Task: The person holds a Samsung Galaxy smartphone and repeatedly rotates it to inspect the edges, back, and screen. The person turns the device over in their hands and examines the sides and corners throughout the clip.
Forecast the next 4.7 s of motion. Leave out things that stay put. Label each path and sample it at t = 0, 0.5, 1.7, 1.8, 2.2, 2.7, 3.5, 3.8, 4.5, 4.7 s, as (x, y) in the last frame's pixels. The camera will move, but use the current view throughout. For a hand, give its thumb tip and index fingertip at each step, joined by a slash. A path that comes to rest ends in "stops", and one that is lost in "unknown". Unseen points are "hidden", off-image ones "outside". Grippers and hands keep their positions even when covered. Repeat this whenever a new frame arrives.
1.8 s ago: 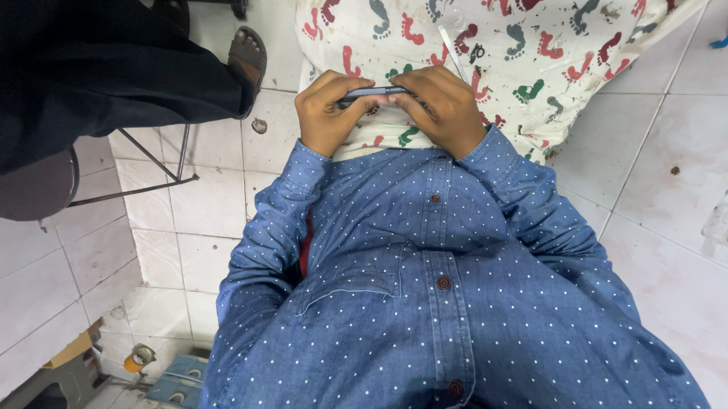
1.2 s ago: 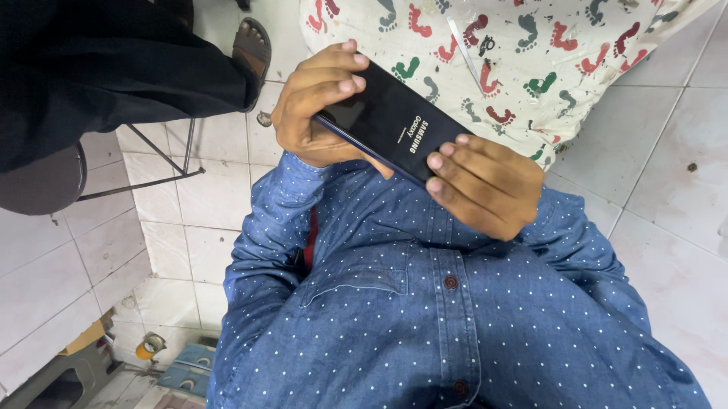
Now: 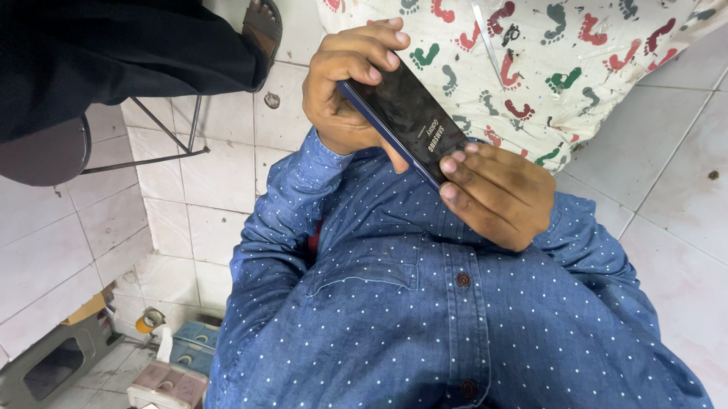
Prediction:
dark blue Samsung Galaxy smartphone: (407, 120) (410, 124) (505, 143) (504, 153) (503, 164) (493, 179) (466, 178) (466, 193) (493, 181) (493, 185)
left hand: (410, 174)/(372, 74) (413, 174)/(372, 78) (524, 171)/(499, 134) (533, 172)/(507, 131) (520, 181)/(502, 144) (493, 183)/(491, 158) (429, 121)/(519, 144) (433, 149)/(503, 181) (463, 184)/(516, 161) (463, 189)/(512, 168)
right hand: (444, 177)/(451, 183) (447, 177)/(458, 182) (490, 162)/(500, 137) (483, 173)/(495, 152) (478, 187)/(487, 165) (471, 201)/(484, 171) (508, 181)/(528, 157) (491, 200)/(494, 148) (474, 197)/(490, 168) (477, 199)/(488, 169)

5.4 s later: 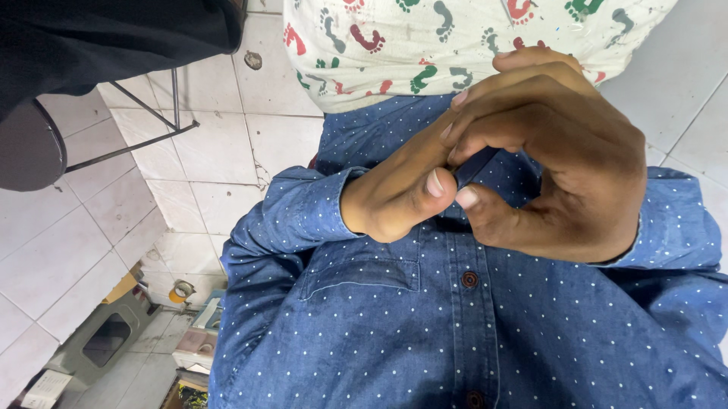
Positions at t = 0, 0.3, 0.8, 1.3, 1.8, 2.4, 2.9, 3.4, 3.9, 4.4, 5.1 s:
dark blue Samsung Galaxy smartphone: (478, 165) (479, 165) (458, 168) (450, 163) (463, 171) (467, 186) (464, 184) (466, 180) (455, 166) (407, 142) (447, 91)
left hand: (437, 183)/(493, 115) (444, 187)/(486, 104) (405, 191)/(505, 133) (382, 178)/(510, 126) (397, 209)/(511, 121) (391, 214)/(524, 147) (396, 224)/(515, 145) (401, 224)/(513, 138) (364, 189)/(514, 123) (259, 68)/(476, 82) (380, 9)/(433, 1)
right hand: (454, 180)/(469, 148) (450, 174)/(467, 147) (443, 196)/(479, 139) (459, 175)/(480, 155) (473, 192)/(488, 172) (476, 208)/(484, 198) (482, 198)/(476, 194) (482, 192)/(491, 191) (487, 185)/(474, 185) (477, 193)/(533, 128) (441, 183)/(460, 113)

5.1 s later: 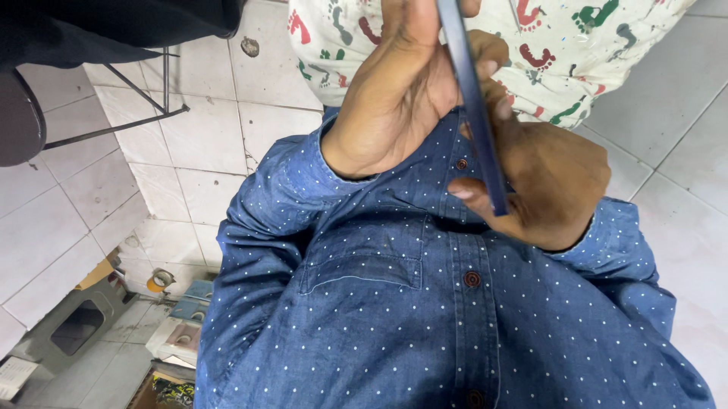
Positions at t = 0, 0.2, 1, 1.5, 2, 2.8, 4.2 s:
dark blue Samsung Galaxy smartphone: (470, 91) (510, 110) (467, 88) (522, 96) (530, 84) (510, 59) (506, 28)
left hand: (415, 1)/outside (455, 25)/outside (420, 2)/outside (440, 6)/(487, 8) (451, 7)/(485, 13) outside (439, 10)/outside
right hand: (452, 183)/(479, 114) (472, 229)/(515, 164) (486, 215)/(532, 162) (518, 247)/(553, 114) (503, 216)/(629, 106) (495, 185)/(617, 135) (537, 144)/(613, 89)

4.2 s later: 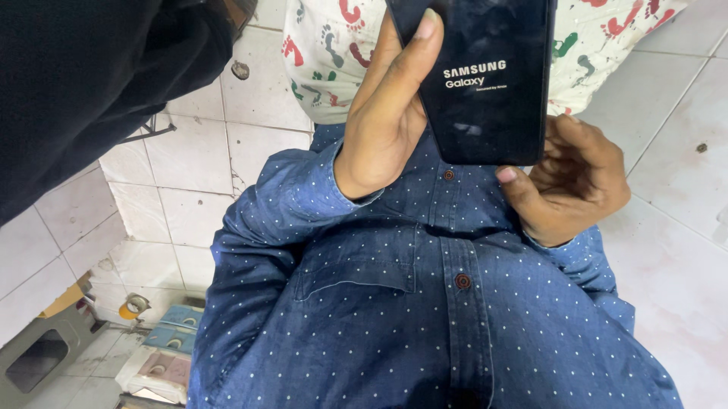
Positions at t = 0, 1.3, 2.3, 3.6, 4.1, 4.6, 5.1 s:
dark blue Samsung Galaxy smartphone: (480, 62) (378, 33) (380, 48) (372, 60) (373, 59) (373, 71) (376, 67)
left hand: (423, 45)/(432, 2) outside outside (373, 63)/(365, 47) (372, 60)/(363, 45) (383, 76)/(368, 53) (379, 73)/(363, 50)
right hand: (510, 163)/(571, 116) outside outside (376, 55)/(383, 41) (384, 61)/(395, 46) (387, 73)/(391, 47) (376, 58)/(381, 32)

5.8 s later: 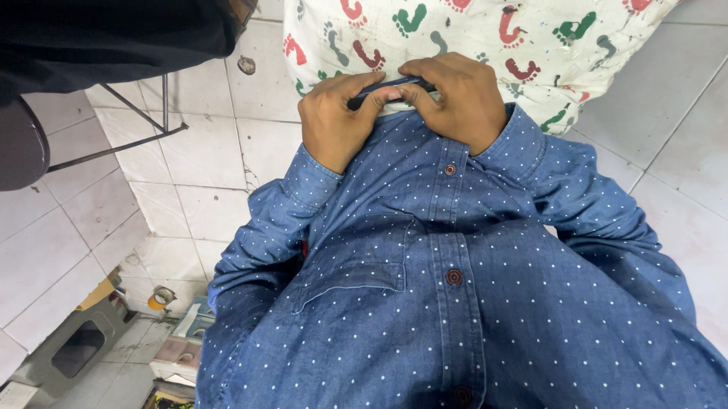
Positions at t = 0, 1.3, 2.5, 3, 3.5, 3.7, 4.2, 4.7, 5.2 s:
dark blue Samsung Galaxy smartphone: (390, 86) (389, 82) (388, 93) (477, 44) (490, 41) (443, 63) (440, 50) (449, 66) (449, 67)
left hand: (395, 88)/(378, 72) (388, 84)/(377, 77) (379, 99)/(374, 81) (453, 110)/(458, 85) (426, 78)/(403, 10) (414, 36)/(445, 24) (385, 33)/(413, 40) (381, 45)/(415, 65) (388, 50)/(400, 87)
right hand: (391, 81)/(398, 58) (389, 77)/(393, 55) (418, 100)/(424, 72) (504, 104)/(471, 47) (500, 84)/outside (469, 115)/(449, 29) (470, 134)/(452, 41) (464, 150)/(460, 45) (460, 144)/(460, 48)

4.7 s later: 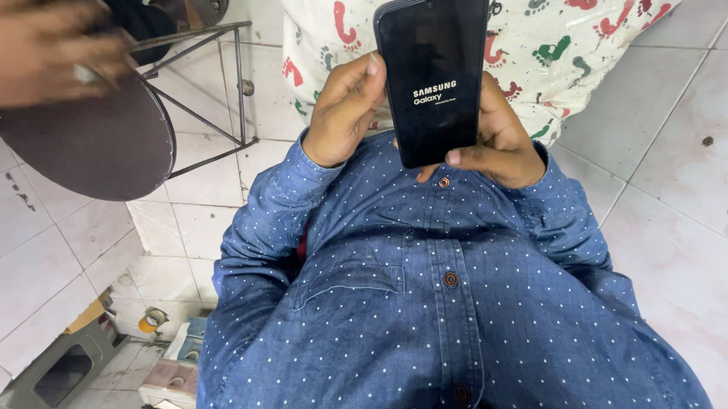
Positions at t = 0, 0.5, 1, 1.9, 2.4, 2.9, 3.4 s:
dark blue Samsung Galaxy smartphone: (435, 82) (434, 82) (427, 79) (406, 73) (433, 67) (419, 55) (378, 23)
left hand: (373, 62)/(404, 81) (379, 67)/(391, 100) (382, 67)/(414, 65) (395, 61)/(411, 50) (363, 65)/(435, 45) (351, 39)/(446, 32) outside
right hand: (450, 156)/(444, 63) (446, 151)/(444, 66) (443, 133)/(435, 79) (444, 130)/(470, 57) (454, 127)/(494, 36) (458, 120)/(486, 48) (483, 32)/(480, 7)

